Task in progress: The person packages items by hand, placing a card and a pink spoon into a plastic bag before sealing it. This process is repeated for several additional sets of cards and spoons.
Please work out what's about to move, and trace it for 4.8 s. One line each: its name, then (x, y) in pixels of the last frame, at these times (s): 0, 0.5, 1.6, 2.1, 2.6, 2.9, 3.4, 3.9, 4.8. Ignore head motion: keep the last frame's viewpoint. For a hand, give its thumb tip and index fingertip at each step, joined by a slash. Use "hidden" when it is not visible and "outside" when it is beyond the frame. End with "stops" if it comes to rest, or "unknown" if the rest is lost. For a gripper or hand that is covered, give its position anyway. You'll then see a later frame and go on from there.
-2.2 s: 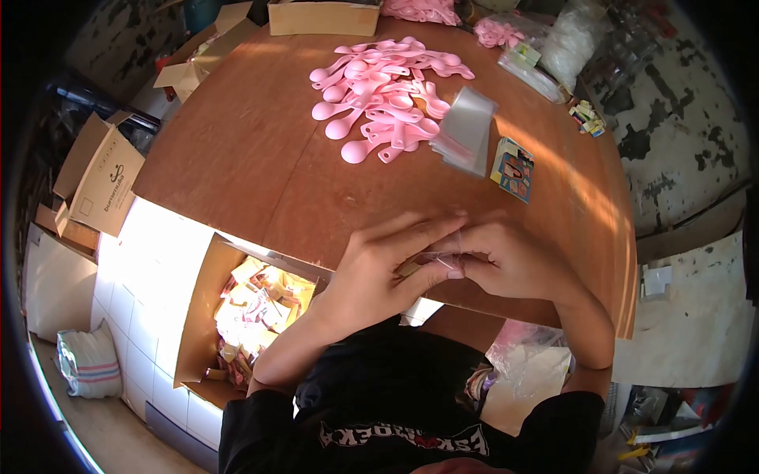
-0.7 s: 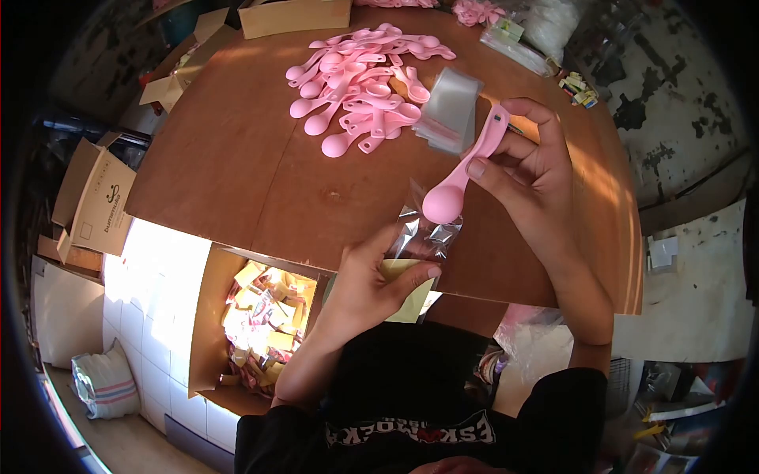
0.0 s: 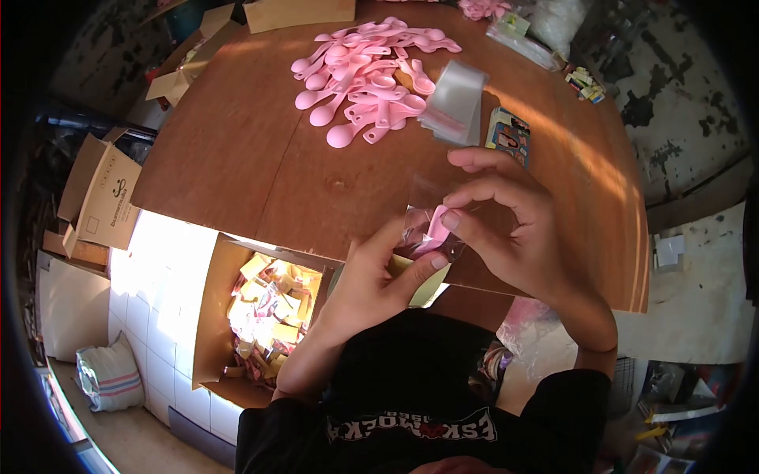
clear plastic bag: (425, 245) (448, 248) (481, 271) (487, 319) (478, 259) (483, 240) (493, 203) (466, 228) (447, 220)
yellow-backed printed card: (425, 282) (429, 285) (454, 310) (460, 337) (458, 285) (469, 266) (489, 221) (462, 248) (445, 240)
pink plastic spoon: (434, 232) (444, 251) (459, 275) (473, 313) (450, 261) (465, 236) (484, 204) (445, 206) (425, 198)
left hand: (442, 258)/(433, 216) (447, 277)/(446, 228) (465, 227)/(472, 211) (463, 297)/(499, 277) (438, 244)/(452, 199) (459, 215)/(470, 175) (481, 241)/(466, 141) (460, 220)/(459, 175) (440, 207)/(423, 161)
right hand: (453, 211)/(458, 193) (467, 219)/(460, 168) (506, 222)/(506, 210) (521, 281)/(534, 276) (589, 158)/(587, 160) (574, 174)/(575, 152) (514, 203)/(516, 192) (507, 211)/(502, 170) (462, 231)/(465, 209)

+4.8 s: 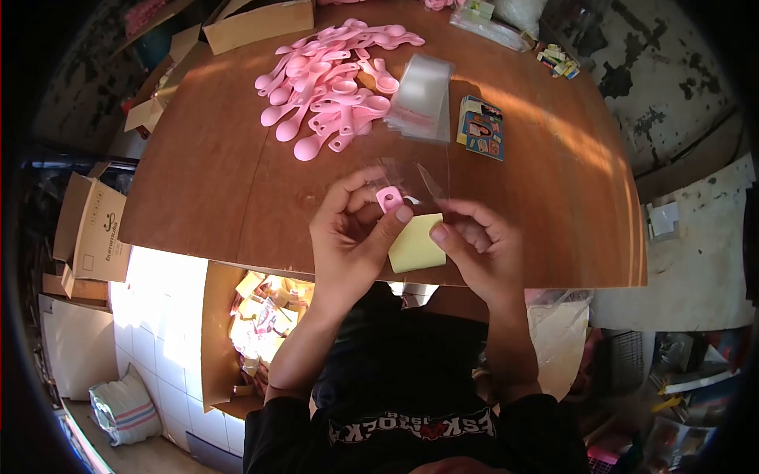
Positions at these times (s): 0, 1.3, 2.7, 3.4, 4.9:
clear plastic bag: (416, 223) (436, 245) hidden hidden hidden
yellow-backed printed card: (416, 244) (433, 268) hidden hidden hidden
pink plastic spoon: (390, 204) (422, 228) hidden hidden hidden
clear plastic bag: hidden hidden (429, 94) (402, 187) (412, 237)
yellow-backed printed card: hidden hidden hidden (503, 124) (458, 167)
left hand: (406, 211)/(383, 166) (408, 212)/(421, 196) (306, 343)/(293, 319) (387, 214)/(404, 193) (404, 214)/(405, 183)
right hand: (434, 233)/(435, 209) (471, 216)/(465, 198) (438, 102)/(438, 98) (428, 226)/(428, 221) (523, 155)/(521, 136)

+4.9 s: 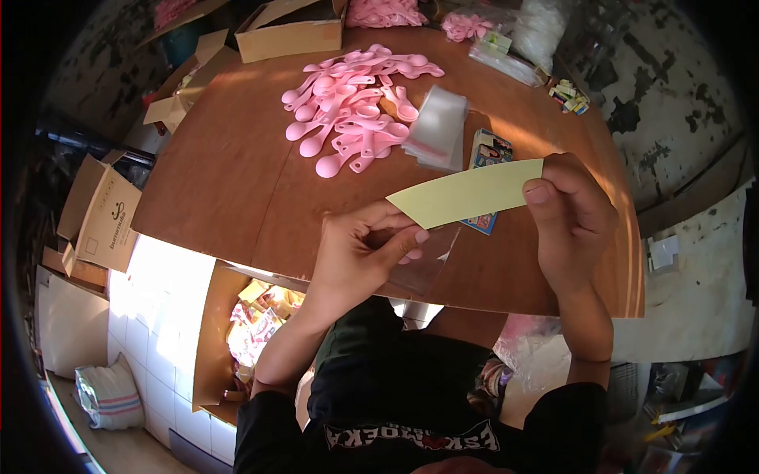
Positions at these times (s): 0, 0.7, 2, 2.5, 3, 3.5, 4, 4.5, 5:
clear plastic bag: (421, 258) (438, 233) (375, 235) (372, 234) (412, 239) (427, 248) (426, 251) (435, 284) (438, 274)
yellow-backed printed card: (470, 194) (435, 249) (366, 271) (360, 262) (409, 268) (429, 284) (418, 301) (420, 312) (422, 323)
pink plastic spoon: hidden hidden (396, 98) (409, 94) (433, 180) (424, 240) (418, 247) (439, 280) (423, 286)
left hand: (418, 234)/(420, 206) (435, 240)/(435, 206) (378, 250)/(350, 186) (369, 240)/(341, 181) (429, 246)/(404, 182) (439, 250)/(421, 191) (429, 256)/(418, 202) (447, 290)/(441, 240) (432, 296)/(435, 239)
right hand: (527, 186)/(525, 170) (473, 237)/(462, 220) (395, 101)/(402, 95) (404, 90)/(413, 53) (438, 177)/(463, 120) (446, 222)/(441, 210) (457, 217)/(458, 200) (466, 241)/(466, 230) (550, 161)/(552, 158)

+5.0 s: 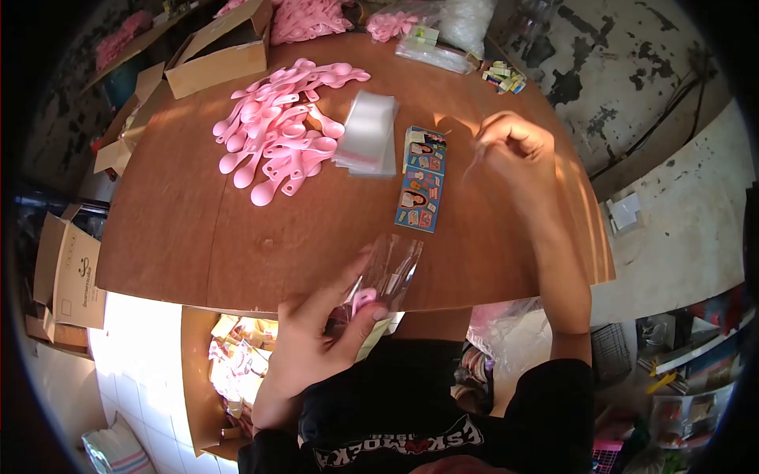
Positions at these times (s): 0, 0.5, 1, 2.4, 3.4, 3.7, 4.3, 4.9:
clear plastic bag: (382, 284) (356, 273) (372, 255) (362, 250) (369, 271) (363, 275) (291, 355) (322, 320)
yellow-backed printed card: (372, 337) (352, 317) (381, 289) (364, 277) (366, 285) (362, 287) (292, 365) (323, 334)
pink plastic spoon: (362, 302) (336, 279) (368, 263) (344, 241) (346, 250) (344, 249) (320, 272) (298, 294)
thin clear adhesive backing strip: (474, 160) (514, 151) hidden hidden hidden hidden hidden hidden
left hand: (374, 309)/(364, 254) (351, 285)/(326, 229) (385, 268)/(341, 199) (351, 250)/(347, 212) (328, 248)/(346, 236) (314, 243)/(340, 236) (286, 354)/(283, 332) (314, 314)/(298, 271)
right hand: (478, 149)/(480, 146) (531, 141)/(519, 134) (393, 252)/(383, 217) (388, 228)/(385, 215) (399, 243)/(386, 240) (397, 253)/(385, 246) (383, 149)/(381, 143) (352, 299)/(325, 299)

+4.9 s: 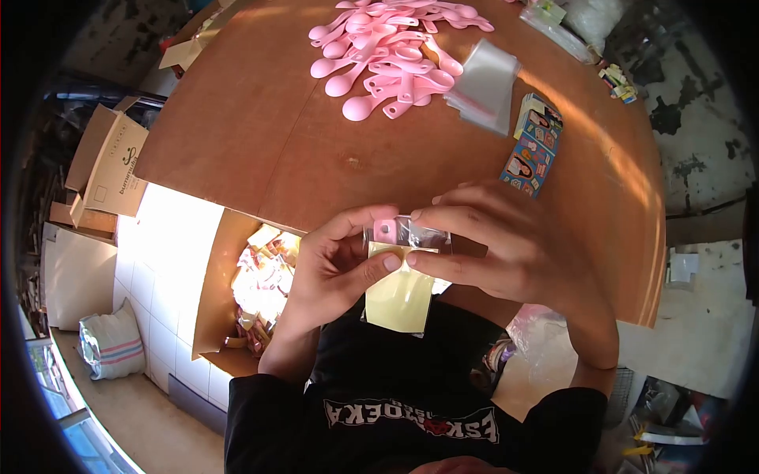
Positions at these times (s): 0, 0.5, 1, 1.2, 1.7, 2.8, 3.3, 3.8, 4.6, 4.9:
clear plastic bag: (403, 273) (429, 267) (442, 234) (449, 227) (458, 229) (435, 247) hidden hidden hidden hidden
yellow-backed printed card: (400, 289) (420, 287) (440, 262) (446, 258) (455, 246) (436, 263) hidden hidden hidden hidden
pink plastic spoon: (384, 233) (417, 244) (425, 224) (430, 215) (440, 198) (422, 217) hidden hidden hidden hidden
clear plastic bag: hidden hidden hidden hidden hidden hidden (491, 80) (491, 77) (454, 211) (440, 207)
yellow-backed printed card: (527, 166) (527, 166) (527, 166) (527, 166) (527, 166) (527, 166) (527, 166) (527, 166) (530, 167) (510, 210)
left hand: (393, 262)/(389, 206) (423, 288)/(429, 211) (445, 265)/(424, 175) (424, 215)/(429, 171) (423, 191)/(440, 170) (421, 254)/(417, 214) (311, 319)/(303, 282) (425, 361)/(460, 324) (438, 225)/(437, 219) (422, 217)/(421, 209)
right hand: (447, 259)/(420, 251) (480, 235)/(467, 222) (470, 224)/(459, 208) (478, 218)/(466, 203) (501, 193)/(490, 179) (475, 235)/(483, 215) (494, 89)/(496, 82) (509, 79)/(512, 80) (527, 189)/(541, 155) (492, 265)/(513, 209)

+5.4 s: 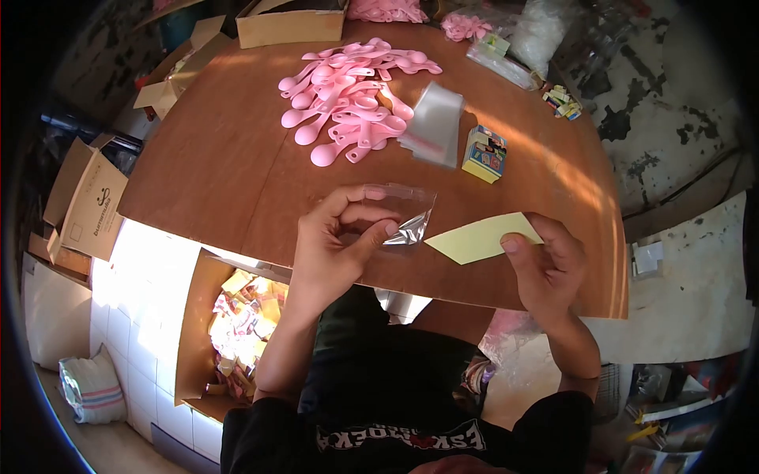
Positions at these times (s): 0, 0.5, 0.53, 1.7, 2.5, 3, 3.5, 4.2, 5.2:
clear plastic bag: (401, 216) (378, 255) (378, 256) (374, 213) (368, 210) (395, 220) (408, 211) (405, 214) (459, 296)
yellow-backed printed card: (484, 237) (433, 213) (431, 216) (349, 240) (350, 237) (388, 235) (405, 228) (404, 234) (454, 308)
pink plastic spoon: (398, 104) (398, 104) (398, 104) (398, 104) (430, 82) (413, 168) (419, 195) hidden hidden
left hand: (392, 226)/(379, 193) (394, 250)/(390, 203) (396, 250)/(392, 204) (380, 232)/(367, 189) (372, 229)/(360, 186) (408, 231)/(391, 174) (424, 232)/(405, 164) (397, 220)/(398, 183) (436, 296)/(453, 283)
right hand: (504, 242)/(509, 220) (459, 199)/(464, 183) (457, 204)/(463, 189) (406, 116)/(398, 116) (426, 84)/(439, 42) (415, 165)/(427, 113) (430, 183)/(430, 159) (421, 206)/(412, 189) (471, 275)/(470, 273)

